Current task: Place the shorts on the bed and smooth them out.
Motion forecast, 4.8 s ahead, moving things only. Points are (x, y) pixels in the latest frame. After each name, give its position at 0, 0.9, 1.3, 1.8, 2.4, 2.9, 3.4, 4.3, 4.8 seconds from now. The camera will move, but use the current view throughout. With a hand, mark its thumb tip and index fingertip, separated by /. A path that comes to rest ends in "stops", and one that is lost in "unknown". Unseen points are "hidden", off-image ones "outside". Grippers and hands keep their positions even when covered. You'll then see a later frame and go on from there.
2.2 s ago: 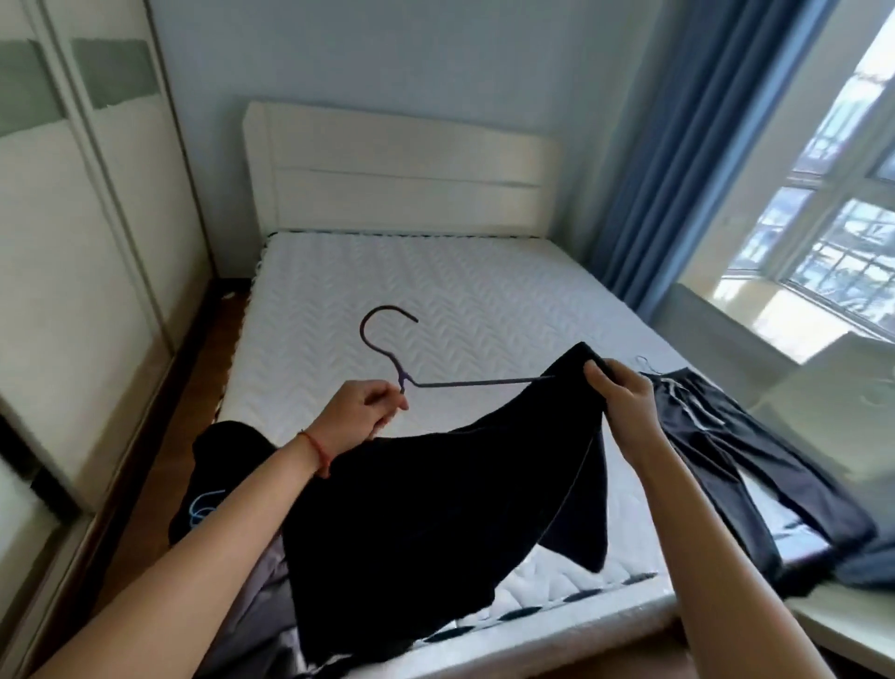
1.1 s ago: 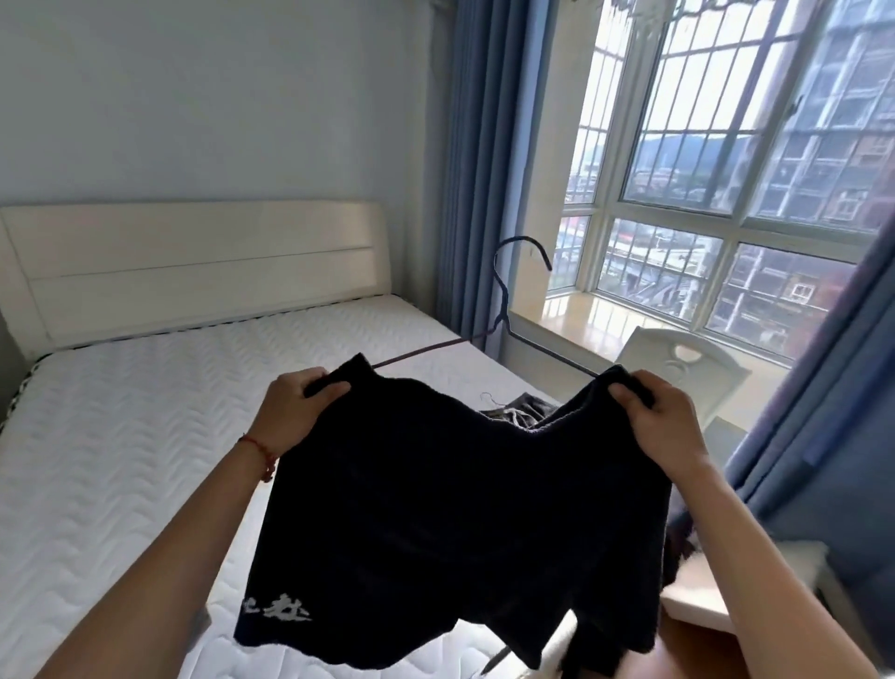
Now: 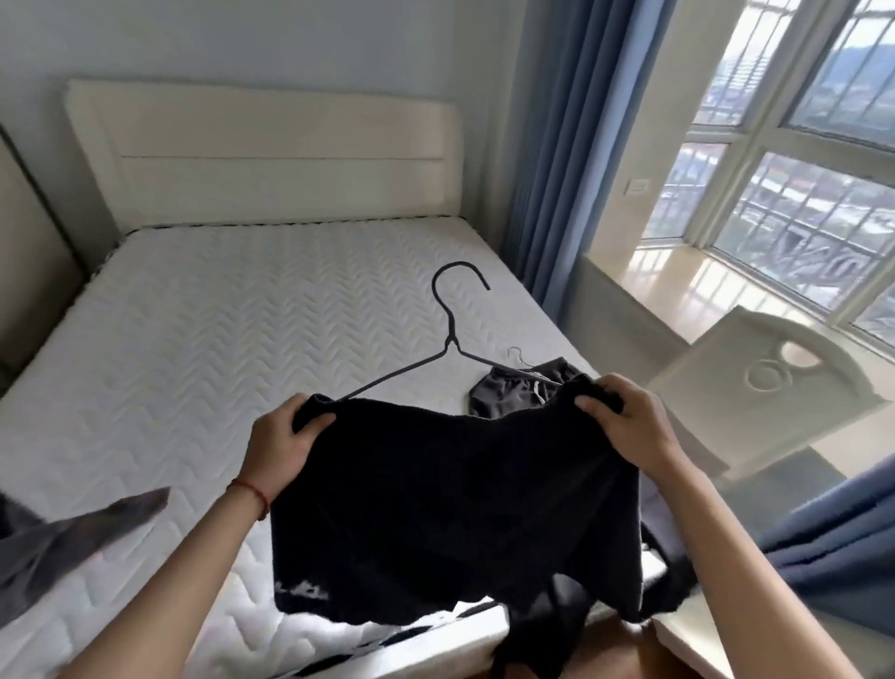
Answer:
navy shorts on a purple hanger: (454, 504) (433, 425) (430, 452) (430, 452) (432, 455) (432, 454) (435, 449) (520, 461) (520, 461)
left hand: (333, 414)/(333, 414) (361, 359)/(357, 358) (371, 417)/(363, 411) (404, 591)/(397, 615) (417, 569)/(416, 572) (474, 547)/(476, 549) (469, 538)/(474, 537) outside outside
right hand: (575, 398)/(582, 396) (494, 347)/(493, 342) (474, 383)/(479, 378) (486, 545)/(486, 554) (475, 552)/(484, 551) (535, 511)/(544, 524) (557, 508)/(559, 515) (365, 617)/(361, 627) outside

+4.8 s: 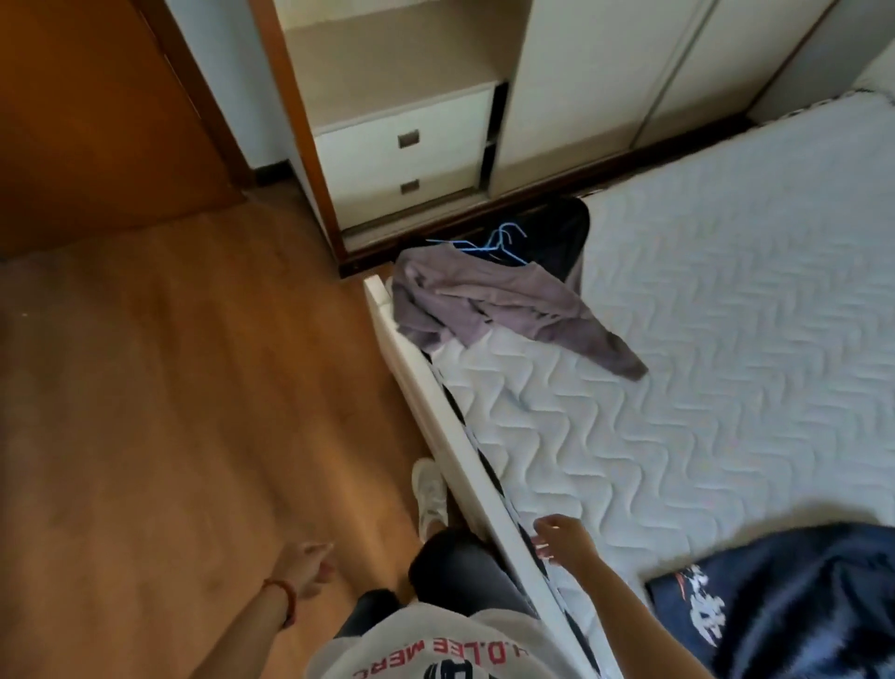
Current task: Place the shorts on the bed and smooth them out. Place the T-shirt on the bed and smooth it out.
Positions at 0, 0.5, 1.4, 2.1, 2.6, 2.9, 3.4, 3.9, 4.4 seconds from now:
gray T-shirt on a blue hanger: (489, 297) (489, 297) (465, 397) (487, 418) (535, 425) (573, 442) (674, 375) (714, 224) (796, 293)
left hand: (333, 545)/(335, 555) (351, 329)/(354, 337) (442, 254)/(441, 252) (453, 251)/(453, 254) (501, 263)/(502, 266) (565, 292)/(568, 291) (701, 126)/(705, 124) outside outside
right hand: (540, 533)/(537, 538) (523, 385)/(517, 386) (547, 282)/(555, 278) (573, 330)/(573, 343) (636, 414)/(637, 416) (715, 497)/(716, 498) outside outside unknown

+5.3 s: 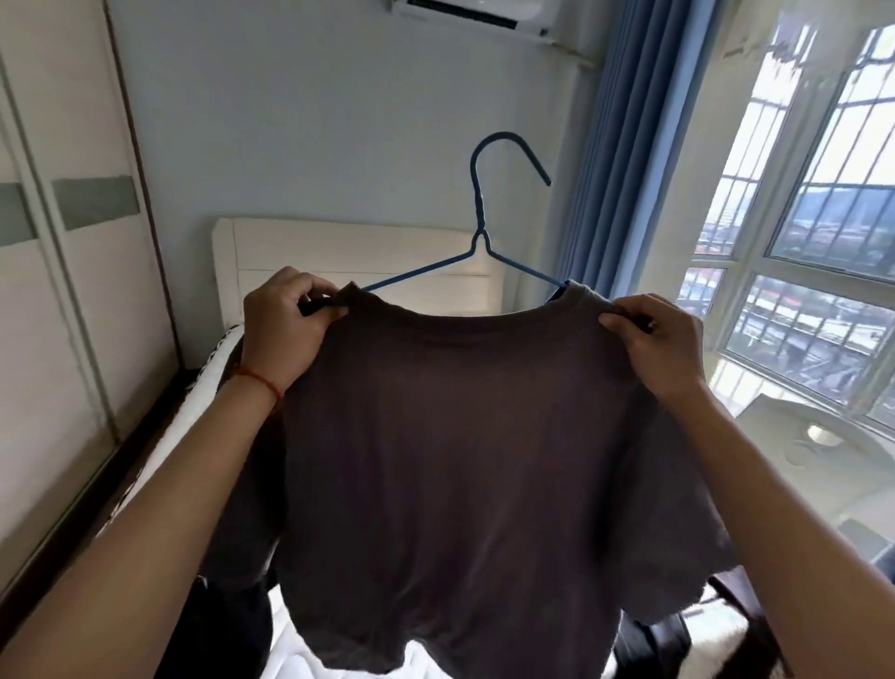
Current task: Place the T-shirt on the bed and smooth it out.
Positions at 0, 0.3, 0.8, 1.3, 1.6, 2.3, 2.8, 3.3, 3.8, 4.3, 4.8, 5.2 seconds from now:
gray T-shirt on a blue hanger: (454, 490) (456, 500) (438, 448) (431, 485) (426, 485) (424, 554) (420, 548) (420, 561) (412, 541) (408, 524) (404, 517) (408, 525)
left hand: (340, 307)/(333, 294) (357, 330)/(350, 316) (376, 356)/(372, 351) (368, 424)/(365, 421) (363, 413)/(356, 410) (354, 616)/(334, 609) (330, 606)/(330, 609) (320, 618)/(310, 636) (309, 515)/(302, 516) (334, 498)/(333, 498) (284, 483)/(283, 486) (282, 520)/(285, 513)
right hand: (601, 314)/(601, 307) (572, 337)/(570, 331) (503, 356)/(503, 353) (470, 419)/(468, 416) (454, 407)/(452, 405) (509, 584)/(510, 586) (515, 593)/(521, 599) (445, 564)/(449, 551) (398, 550)/(402, 536) stops

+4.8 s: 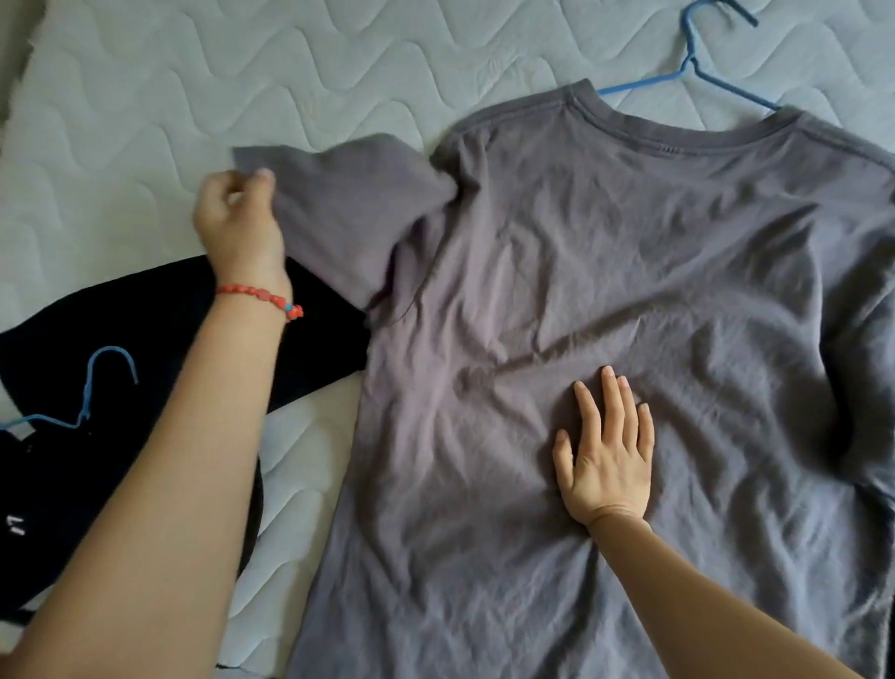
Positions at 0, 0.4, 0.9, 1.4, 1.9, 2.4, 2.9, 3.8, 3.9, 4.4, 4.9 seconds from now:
gray T-shirt on a blue hanger: (615, 399) (615, 397) (612, 405) (615, 410) (566, 423) (517, 408) (532, 410) (536, 405) (535, 401) (545, 408) (560, 427)
left hand: (264, 176)/(257, 190) (295, 266)/(297, 253) (268, 296)/(269, 324) (352, 283)/(300, 238) (557, 415)/(531, 359) (682, 484)/(669, 422) (680, 484)/(670, 422) (681, 487)/(672, 423) (680, 486)/(671, 423) (677, 486)/(671, 423) (626, 488)/(622, 436)
right hand: (562, 425)/(583, 381) (562, 425)/(584, 382) (563, 426)/(584, 382) (565, 427)/(585, 381) (610, 433)/(609, 388) outside outside outside outside (856, 237)/(880, 182) (748, 451)/(767, 413)

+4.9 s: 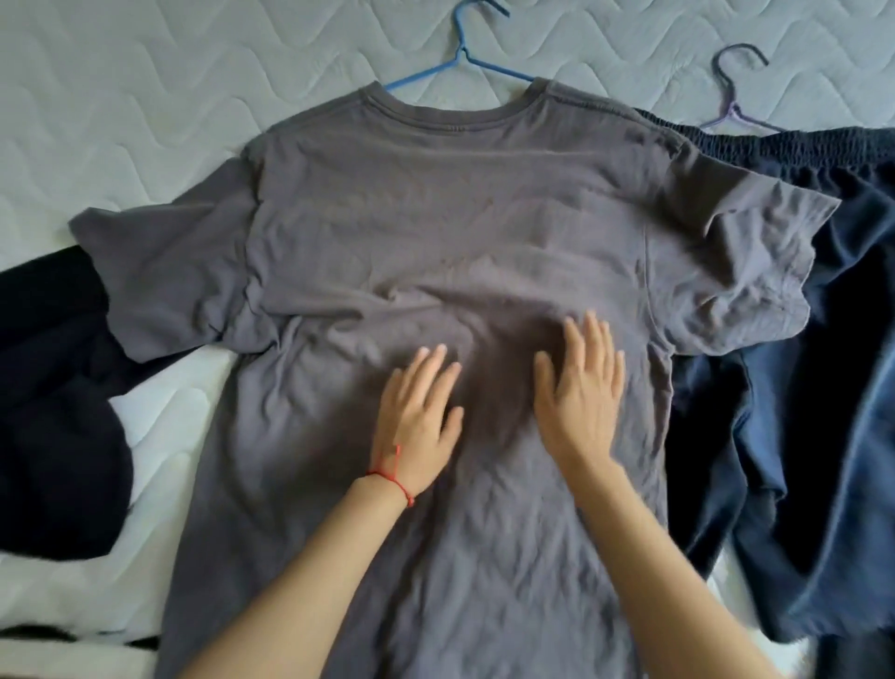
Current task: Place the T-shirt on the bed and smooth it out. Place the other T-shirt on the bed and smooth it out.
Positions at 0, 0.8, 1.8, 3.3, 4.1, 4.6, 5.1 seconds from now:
gray T-shirt on a blue hanger: (447, 385) (444, 419) (494, 333) stops
black Li-Ning T-shirt on a blue hanger: (59, 406) (59, 406) (59, 406) outside hidden hidden hidden
left hand: (455, 406)/(453, 364) (215, 561)/(191, 542) outside/(91, 659) outside unknown
right hand: (542, 356)/(564, 327) (469, 553)/(491, 505) (291, 669)/(313, 602) outside unknown

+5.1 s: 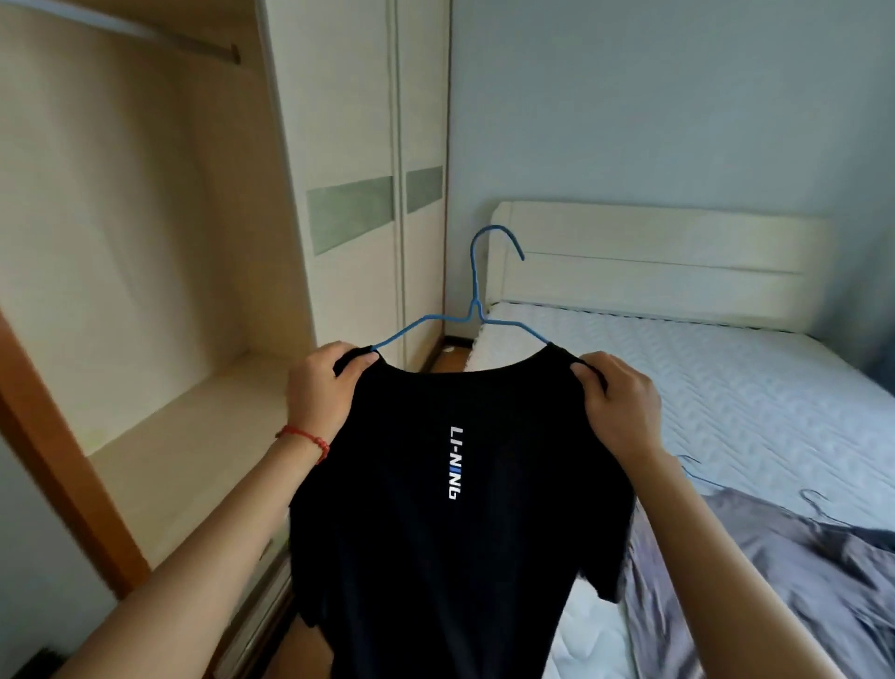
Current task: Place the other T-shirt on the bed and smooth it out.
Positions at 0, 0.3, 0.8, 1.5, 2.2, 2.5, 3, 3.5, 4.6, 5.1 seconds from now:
black Li-Ning T-shirt on a blue hanger: (454, 525) (518, 466) (526, 470) (515, 538) (513, 555) (519, 545) (517, 541) (514, 547) (518, 549) (518, 538)
left hand: (369, 349)/(365, 349) (454, 337)/(448, 341) (486, 381)/(484, 383) (494, 460)/(489, 452) (521, 536)/(517, 515) (524, 509)/(519, 491) (539, 517)/(533, 498) (540, 518)/(533, 498) (518, 527)/(512, 511) (516, 528)/(511, 513)
right hand: (580, 363)/(574, 368) (594, 347)/(587, 344) (595, 406)/(590, 411) (571, 477)/(572, 477) (606, 532)/(611, 537) (613, 510)/(615, 513) (606, 515)/(607, 517) (637, 551)/(653, 562) (576, 466)/(580, 467) (520, 499)/(523, 490)

